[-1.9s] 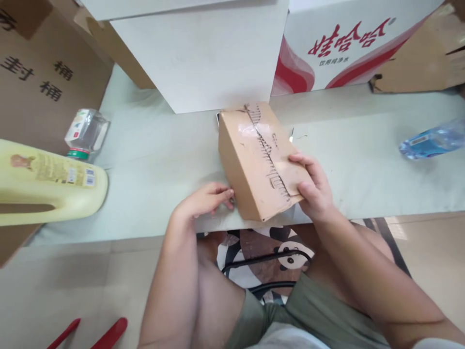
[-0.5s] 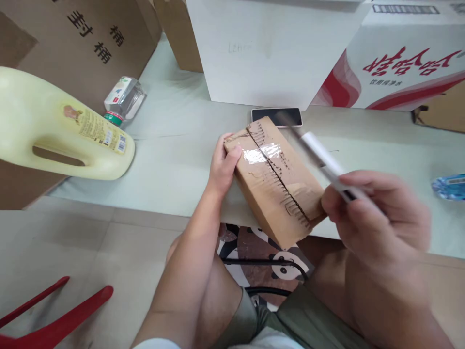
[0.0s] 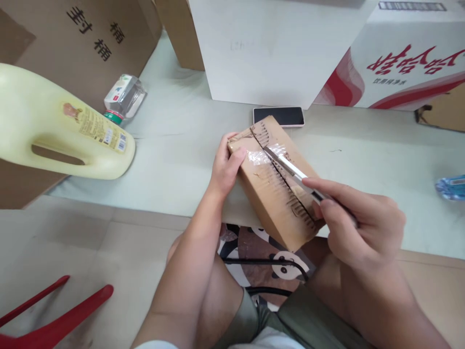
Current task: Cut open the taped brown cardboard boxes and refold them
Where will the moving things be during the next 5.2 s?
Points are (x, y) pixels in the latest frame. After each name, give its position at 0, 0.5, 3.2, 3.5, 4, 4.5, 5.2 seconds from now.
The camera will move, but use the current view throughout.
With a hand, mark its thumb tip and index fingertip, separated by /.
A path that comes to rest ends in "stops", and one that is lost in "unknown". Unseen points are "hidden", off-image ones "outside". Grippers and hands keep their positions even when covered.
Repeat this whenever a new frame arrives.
small taped brown cardboard box: (276, 181) (270, 182) (271, 159) (269, 157) (282, 146) stops
white utility knife: (305, 182) (300, 180) (332, 155) stops
left hand: (245, 146)/(242, 137) (245, 148)/(240, 138) (227, 139)/(234, 145) (210, 132)/(220, 136) (232, 143)/(237, 138) (212, 139)/(220, 126) (226, 143)/(232, 128)
right hand: (322, 201)/(300, 186) (324, 203)/(296, 192) (307, 190)/(299, 180) (316, 181)/(305, 188) (323, 177)/(334, 205) stops

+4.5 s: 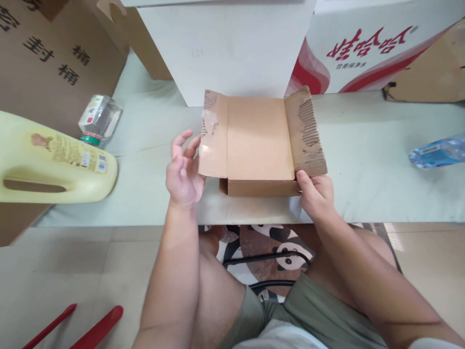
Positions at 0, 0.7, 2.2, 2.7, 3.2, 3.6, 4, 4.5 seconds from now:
small taped brown cardboard box: (260, 142) (262, 143) (219, 158) (337, 112) outside (448, 64) stops
left hand: (179, 150)/(189, 135) (194, 151)/(204, 134) (163, 140)/(175, 138) (158, 146)/(171, 142) (178, 142)/(189, 147) (191, 144)/(199, 149) (236, 174)/(233, 187) (240, 175)/(237, 188)
right hand: (296, 170)/(312, 194) (295, 170)/(311, 194) (298, 165)/(297, 153) unknown

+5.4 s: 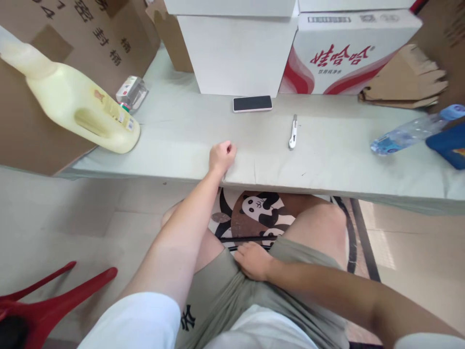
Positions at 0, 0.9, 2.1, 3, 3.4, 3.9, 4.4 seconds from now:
small taped brown cardboard box: (173, 41) (173, 41) (158, 34) (215, 138) (258, 126) (288, 132) (277, 130)
left hand: (233, 145)/(228, 154) (232, 148)/(226, 156) (164, 120)/(161, 132) (164, 115)/(179, 109) (202, 97)/(217, 93) (218, 119)/(228, 122) (232, 111)/(235, 117)
right hand: (241, 273)/(240, 267) (258, 277)/(251, 271) (156, 24)/(167, 51) (254, 136)/(265, 126) (297, 143)/(293, 140) (336, 144)/(318, 119) (318, 123)/(313, 112)

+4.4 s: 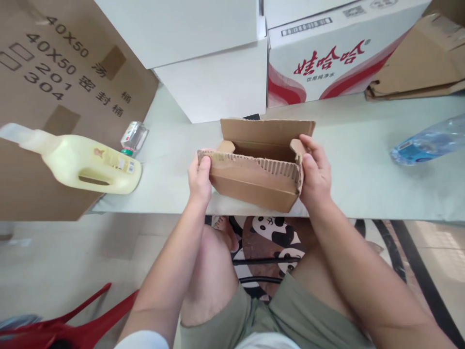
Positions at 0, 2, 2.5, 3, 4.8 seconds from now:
small taped brown cardboard box: (256, 167) (229, 138) (212, 162) (212, 162) hidden
right hand: (302, 153)/(298, 137) (260, 183)/(256, 154) (254, 182)/(247, 170) (264, 185)/(256, 166) (265, 332)/(271, 329)

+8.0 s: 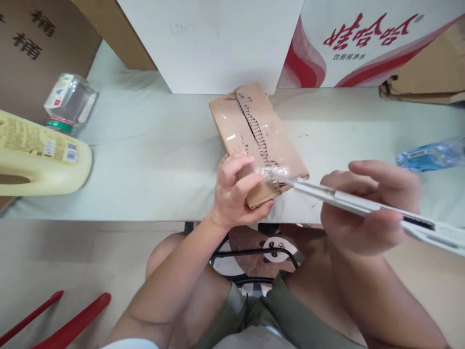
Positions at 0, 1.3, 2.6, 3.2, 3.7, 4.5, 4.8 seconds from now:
white utility knife: hidden (362, 220) (289, 166) hidden hidden hidden hidden
small taped brown cardboard box: (258, 143) (257, 143) (233, 140) (238, 139) (254, 150) (224, 143) (278, 152)
left hand: (270, 203)/(265, 179) (269, 205)/(264, 181) (195, 168)/(191, 163) (184, 161)/(195, 154) (202, 167)/(198, 162) (144, 146)/(165, 137) (161, 142)/(181, 136)

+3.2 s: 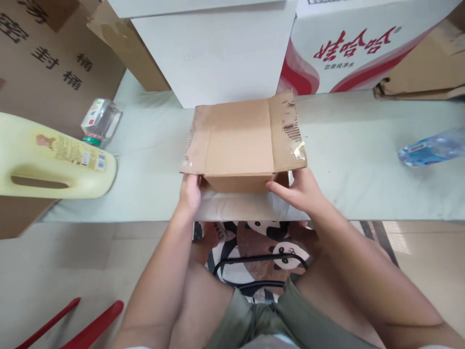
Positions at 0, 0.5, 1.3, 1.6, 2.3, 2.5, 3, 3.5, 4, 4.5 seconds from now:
small taped brown cardboard box: (242, 143) (257, 151) (229, 147) (276, 149) (443, 45) stops
left hand: (195, 163)/(204, 158) (211, 168)/(207, 164) (162, 152)/(179, 143) (176, 148)/(192, 142) (189, 146)/(203, 149) (185, 146)/(198, 150) (138, 162)/(144, 165) (118, 172)/(119, 173) (118, 169)/(121, 171) (90, 172)/(112, 162)
right hand: (265, 180)/(273, 156) (306, 150)/(304, 168) (298, 156)/(298, 161) (361, 159)/(364, 170) outside outside (253, 97)/(246, 96) (133, 85)/(127, 79) (126, 67)/(125, 71) unknown

